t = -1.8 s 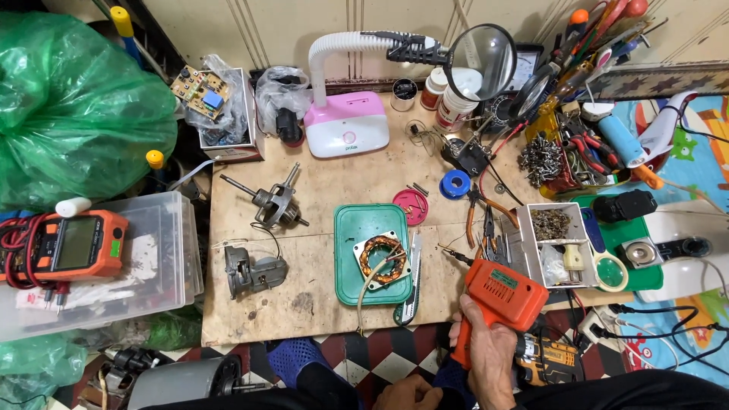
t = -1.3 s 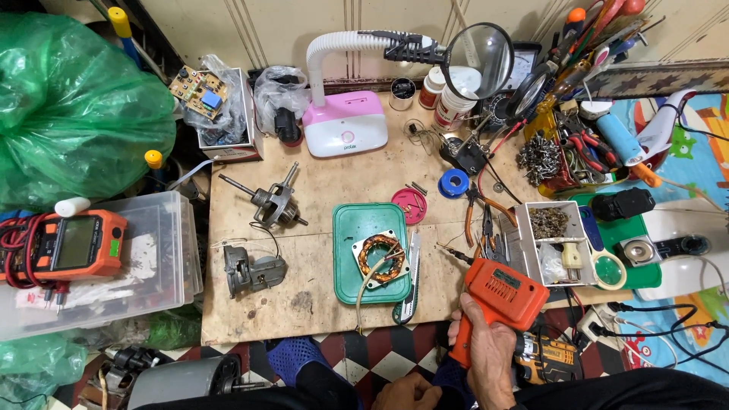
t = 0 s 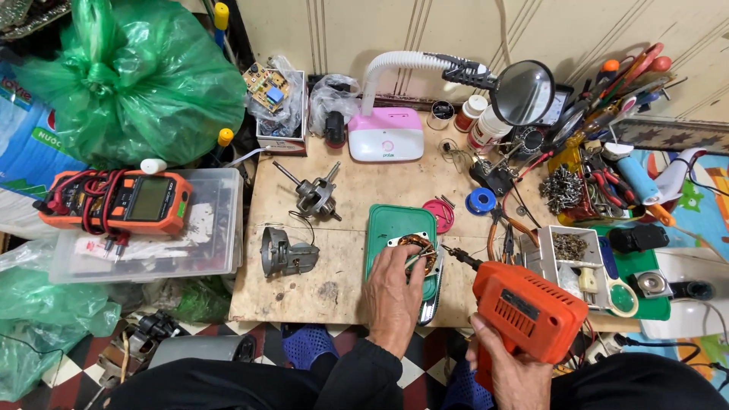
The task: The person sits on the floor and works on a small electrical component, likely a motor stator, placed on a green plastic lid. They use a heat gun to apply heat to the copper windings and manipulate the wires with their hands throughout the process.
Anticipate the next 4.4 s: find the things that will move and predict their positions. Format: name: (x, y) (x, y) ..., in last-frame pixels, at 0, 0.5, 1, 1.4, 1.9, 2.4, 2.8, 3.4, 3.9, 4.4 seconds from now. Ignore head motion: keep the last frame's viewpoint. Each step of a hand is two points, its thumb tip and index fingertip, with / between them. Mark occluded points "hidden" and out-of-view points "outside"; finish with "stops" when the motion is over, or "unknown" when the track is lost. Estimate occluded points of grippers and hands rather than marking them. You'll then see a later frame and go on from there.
orange soldering gun: (524, 311) (517, 309) (517, 310) (520, 311) (515, 308) (508, 304) (508, 304) (507, 303) (511, 303) (530, 303)
right hand: (477, 317)/(482, 310) (470, 315)/(475, 320) (471, 316)/(477, 312) (474, 319)/(481, 309) (469, 312)/(470, 323) (463, 308)/(463, 320) (462, 308)/(464, 319) (462, 309)/(464, 316) (464, 308)/(465, 319) (483, 304)/(482, 310)

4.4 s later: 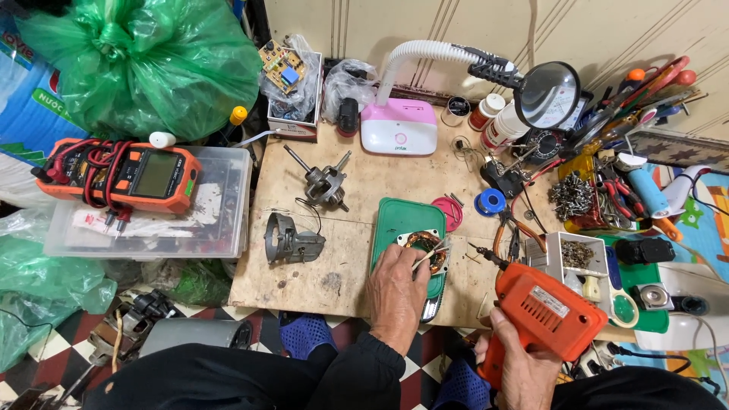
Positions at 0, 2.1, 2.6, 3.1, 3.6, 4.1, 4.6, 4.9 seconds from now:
orange soldering gun: (543, 311) (599, 256) stops
right hand: (496, 308)/(493, 314) (533, 270)/(528, 266) (489, 261)/(481, 259) (479, 252)/(469, 244) (466, 237)/(457, 229) (512, 198)/(500, 193) (487, 212)/(474, 206) (478, 215)/(464, 211)

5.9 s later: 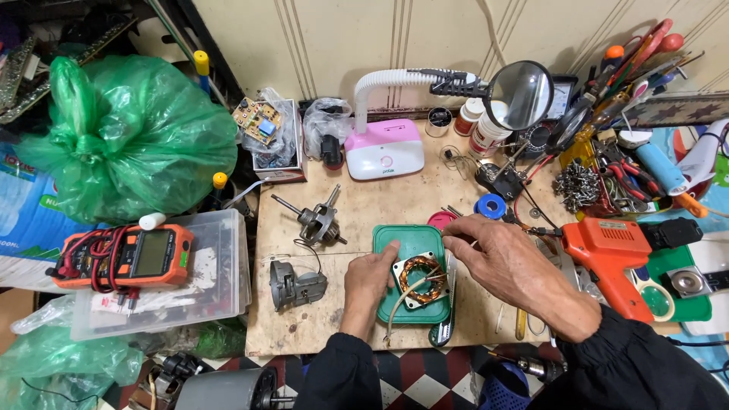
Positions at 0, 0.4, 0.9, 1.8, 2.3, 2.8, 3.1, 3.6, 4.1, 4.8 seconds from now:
left hand: (399, 250)/(399, 265) (403, 249)/(400, 251) (412, 257)/(410, 252) (401, 254)/(396, 249) (407, 265)/(408, 261) (410, 265)/(408, 259) (387, 268)/(388, 262) (398, 282)/(396, 275) (398, 279)/(400, 274) (402, 277)/(401, 277)
right hand: (450, 241)/(439, 238) (449, 241)/(439, 236) (437, 248)/(423, 245) (432, 258)/(422, 253) (405, 259)/(399, 255) (411, 256)/(405, 259) (417, 258)/(413, 257) (417, 262)/(412, 253) (418, 261)/(410, 251) (426, 256)/(416, 246)

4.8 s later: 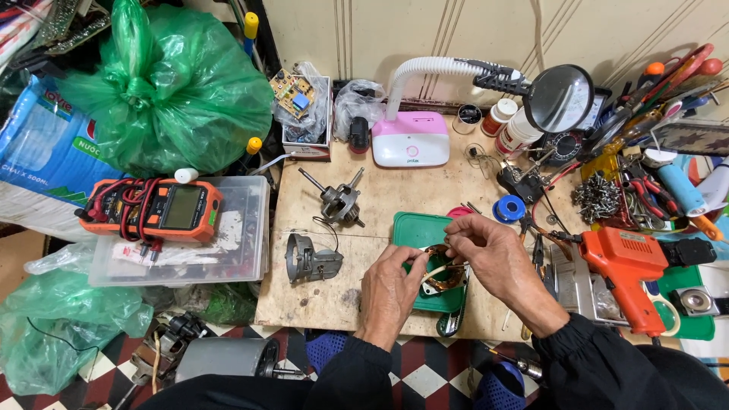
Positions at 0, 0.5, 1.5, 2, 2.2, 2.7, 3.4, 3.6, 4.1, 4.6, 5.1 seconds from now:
left hand: (426, 259)/(424, 259) (441, 248)/(442, 239) (436, 241)/(436, 238) (434, 241)/(434, 238) (433, 243)/(433, 240) (417, 251)/(417, 239) (420, 254)/(419, 249) (420, 254)/(419, 250) (412, 246)/(413, 244) (411, 255)/(402, 234) (433, 253)/(435, 250)
right hand: (452, 241)/(442, 231) (451, 242)/(445, 221) (447, 239)/(440, 246) (439, 249)/(433, 245) (434, 253)/(429, 249) (427, 253)/(429, 263) (428, 251)/(429, 264) (429, 251)/(430, 265) (432, 253)/(433, 266) (433, 249)/(432, 258) (437, 245)/(434, 253)

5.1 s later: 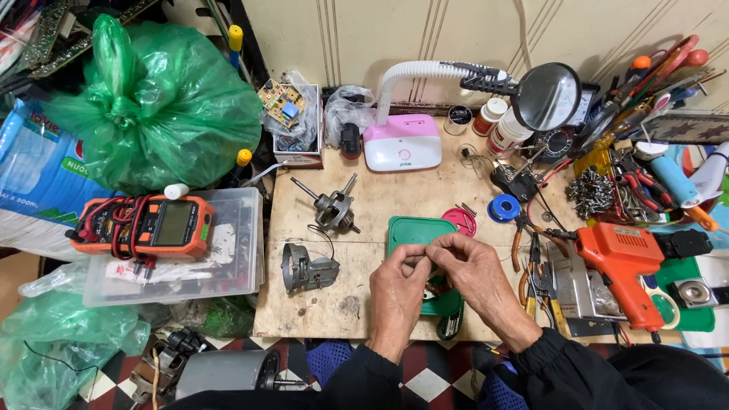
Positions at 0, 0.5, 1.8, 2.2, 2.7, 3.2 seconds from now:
copper-wound motor stator with lead cable: (435, 278) (435, 278) (427, 266) (431, 264) (435, 263) (440, 260)
left hand: (428, 257)/(430, 255) (428, 255)/(430, 257) (392, 238)/(382, 236) (396, 234)/(389, 233) (392, 231)/(390, 232) (392, 223)/(393, 224)

